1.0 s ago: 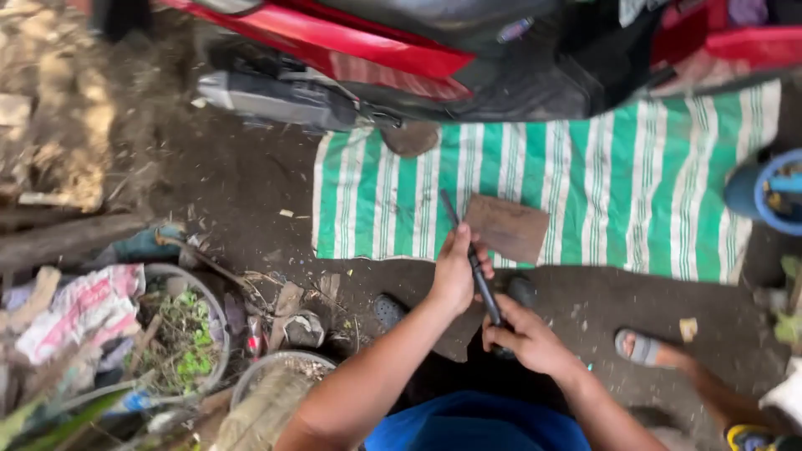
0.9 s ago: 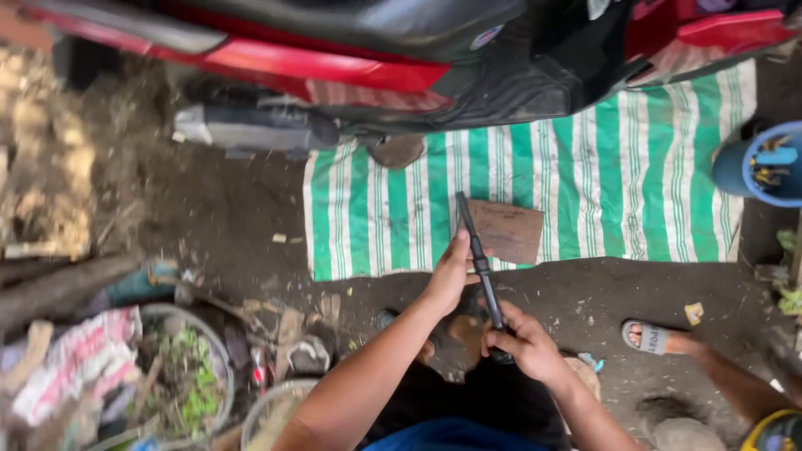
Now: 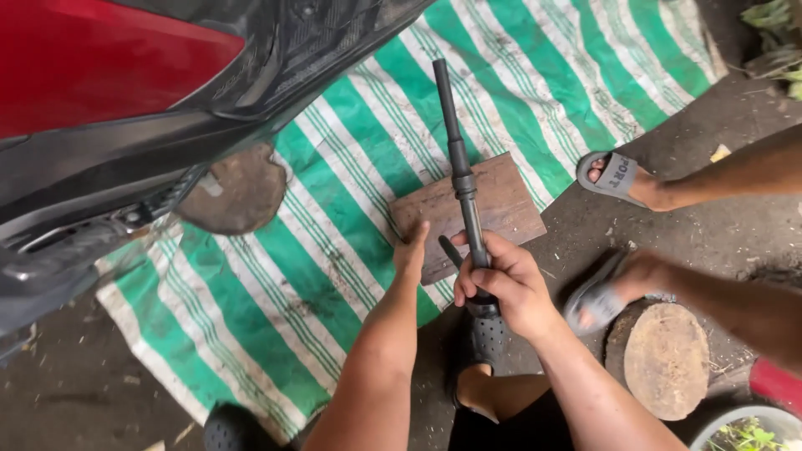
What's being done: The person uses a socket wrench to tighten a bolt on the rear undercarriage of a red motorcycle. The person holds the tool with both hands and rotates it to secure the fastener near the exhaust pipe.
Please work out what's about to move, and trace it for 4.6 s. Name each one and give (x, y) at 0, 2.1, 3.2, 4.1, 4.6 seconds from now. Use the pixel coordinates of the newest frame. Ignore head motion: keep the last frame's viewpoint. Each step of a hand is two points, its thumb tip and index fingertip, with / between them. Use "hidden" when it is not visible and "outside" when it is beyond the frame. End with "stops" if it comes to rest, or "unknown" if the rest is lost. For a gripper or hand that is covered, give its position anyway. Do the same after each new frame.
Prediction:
black socket extension bar: (460, 169) (207, 329) (181, 265) (191, 253) (197, 250)
ratchet wrench handle: (466, 276) (300, 400) (253, 329) (226, 335) (217, 345)
small wooden stool: (469, 215) (388, 380) (368, 418) stops
left hand: (393, 214)/(405, 223) (427, 396)/(440, 378) (165, 244)/(189, 237) (180, 242)/(196, 228) (192, 238)/(197, 235)
right hand: (473, 280)/(453, 245) (278, 392)/(258, 381) (236, 348)/(223, 312) (242, 318)/(217, 290) (254, 291)/(228, 279)

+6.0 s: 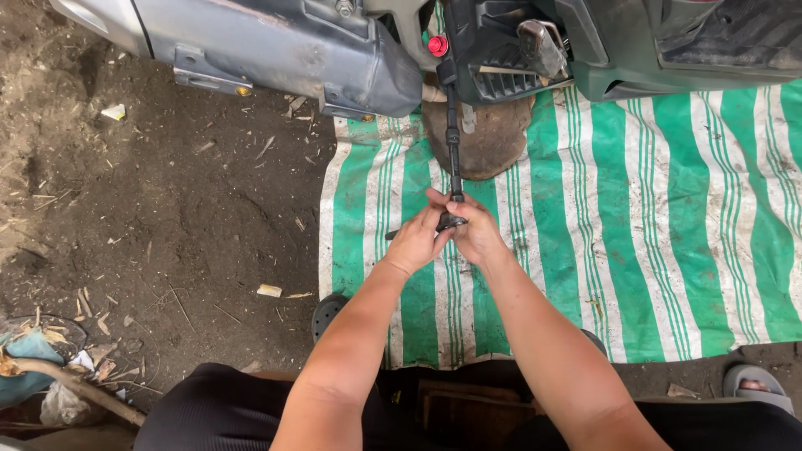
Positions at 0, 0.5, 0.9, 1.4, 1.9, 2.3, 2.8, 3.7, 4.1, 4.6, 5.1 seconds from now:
black socket extension bar: (452, 135) (455, 137) (459, 135) (451, 136) (453, 136) (454, 136) (447, 140) (547, 134) (541, 131) (553, 135) (553, 131)
ratchet wrench handle: (429, 227) (431, 228) (426, 227) (414, 227) (422, 225) (426, 230) (455, 214) (514, 226) stops
left hand: (454, 229)/(444, 211) (457, 233)/(448, 221) (444, 147)/(434, 153) (462, 140)/(457, 155) (432, 258)/(407, 253) (434, 236)/(425, 242) (439, 137)/(451, 147) (553, 141)/(551, 139) (549, 132)/(542, 135) (559, 149)/(543, 161) (519, 226)/(503, 223)
right hand: (448, 205)/(444, 200) (455, 210)/(447, 197) (467, 208)/(452, 189) (460, 208)/(442, 192) (463, 203)/(448, 193) (455, 203)/(444, 199) (442, 207)/(442, 201) (552, 207)/(534, 194) (551, 198)/(531, 186) (564, 199)/(544, 190) (563, 194)/(545, 190)

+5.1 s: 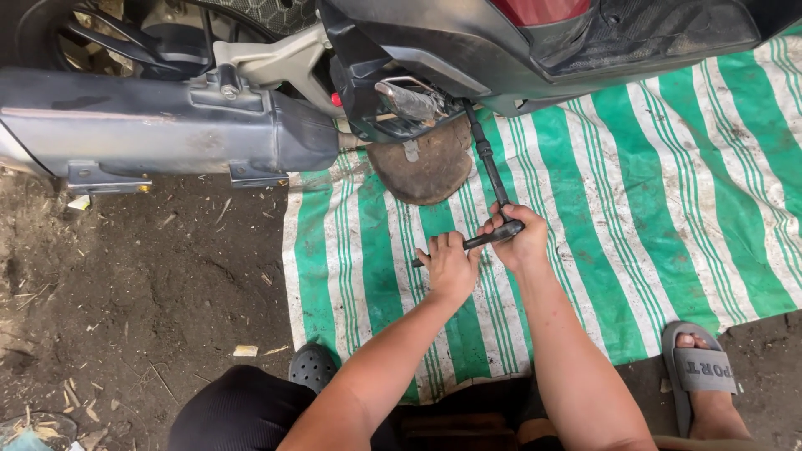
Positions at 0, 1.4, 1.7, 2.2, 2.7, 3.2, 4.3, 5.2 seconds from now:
ratchet wrench handle: (470, 243) (473, 239) (491, 237) (498, 239) (528, 283) (490, 278) (490, 308) (490, 308)
left hand: (478, 245)/(462, 244) (489, 159)/(488, 163) (490, 159)/(491, 162) (493, 156)/(494, 161) (491, 156)/(494, 160) (479, 138)/(484, 148) (363, 142)/(374, 143) (527, 179)/(507, 194)
right hand: (506, 210)/(490, 207) (487, 238)/(491, 205) (497, 236)/(495, 206) (509, 234)/(507, 199) (511, 258)/(508, 228) (482, 276)/(492, 264) (502, 181)/(499, 181) (484, 209)/(489, 198)

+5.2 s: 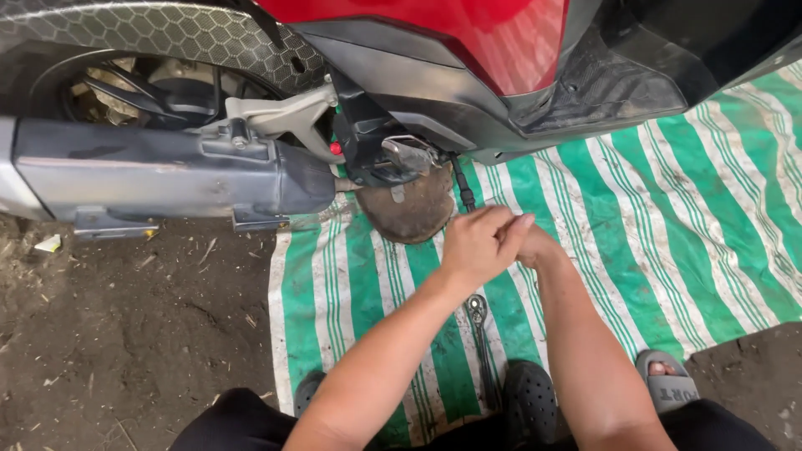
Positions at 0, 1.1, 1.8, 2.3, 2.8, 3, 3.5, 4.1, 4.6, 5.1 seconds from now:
black socket extension bar: (466, 195) (478, 200) (474, 206) (473, 204) (479, 200) (478, 198) (480, 201) (484, 201) (495, 210) (486, 199)
left hand: (532, 220)/(513, 232) (480, 182)/(475, 180) (485, 181)/(478, 182) (486, 188)/(463, 186) (486, 185)/(470, 178) (477, 180)/(478, 175) (477, 166)/(475, 171) (474, 172)/(466, 161) (481, 188)/(479, 176) (486, 183)/(474, 157)
right hand: (482, 245)/(485, 235) (479, 225)/(478, 222) (478, 233)/(478, 221) (475, 229)/(477, 219) (481, 229)/(482, 220) (486, 224)/(478, 215) (487, 225)/(484, 214) (476, 223)/(480, 219) (498, 243)/(496, 241) (490, 239)/(484, 223)

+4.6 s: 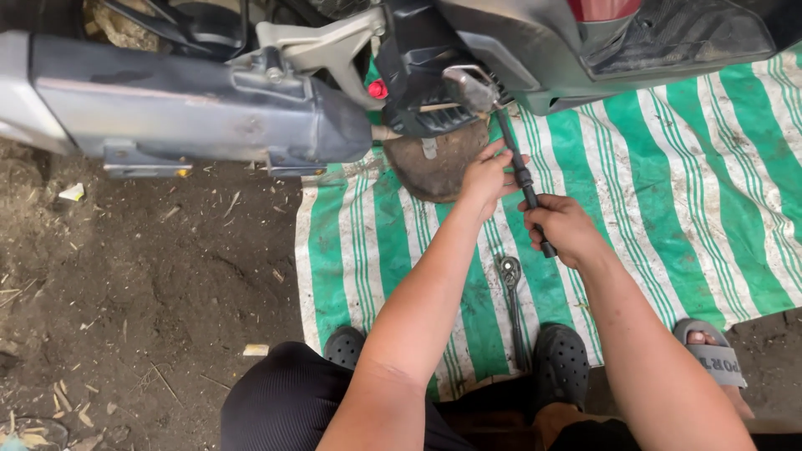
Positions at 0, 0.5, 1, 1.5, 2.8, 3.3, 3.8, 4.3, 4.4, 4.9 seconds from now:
black socket extension bar: (521, 175) (515, 163) (530, 157) (531, 155) (545, 190) (546, 200) (527, 184) (521, 159) (517, 163) (511, 157)
left hand: (506, 151)/(504, 138) (516, 144)/(503, 115) (523, 129)/(514, 111) (523, 122)/(522, 108) (516, 142)/(519, 131) (483, 134)/(507, 112) (475, 156)/(498, 114) (515, 128)/(516, 116) (506, 129)/(511, 119) (502, 120)/(519, 119)
right hand: (524, 212)/(521, 210) (518, 207)/(511, 190) (539, 198)/(531, 179) (536, 194)/(530, 172) (557, 230)/(547, 220) (557, 246)/(546, 234) (540, 229)/(526, 219) (518, 199)/(513, 180) (513, 203)/(508, 187) (507, 186)/(500, 172)

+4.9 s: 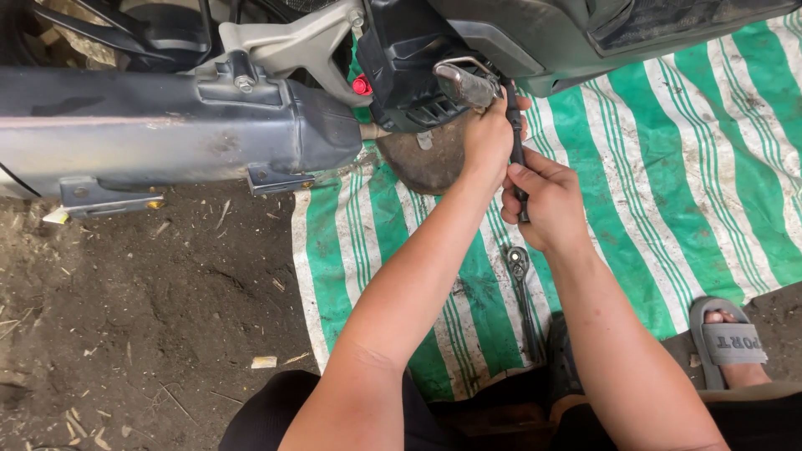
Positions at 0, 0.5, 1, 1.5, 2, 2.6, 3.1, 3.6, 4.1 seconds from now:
black socket extension bar: (515, 135) (516, 137) (514, 142) (515, 150) (520, 154) (515, 145) (513, 150) stops
left hand: (502, 97)/(520, 93) (509, 92)/(526, 98) (544, 102)/(528, 109) (546, 92)/(531, 109) (564, 68)/(533, 102) (540, 79)/(532, 104) (522, 105)/(505, 123) (502, 103)/(510, 115) (522, 105)/(509, 121)
right hand: (513, 168)/(505, 153) (513, 161)/(504, 155) (523, 175)/(504, 179) (516, 176)/(505, 191) (522, 172)/(518, 185) (507, 183)/(503, 187) (527, 209)/(500, 193) (515, 199)/(501, 192) (508, 204)/(506, 201)

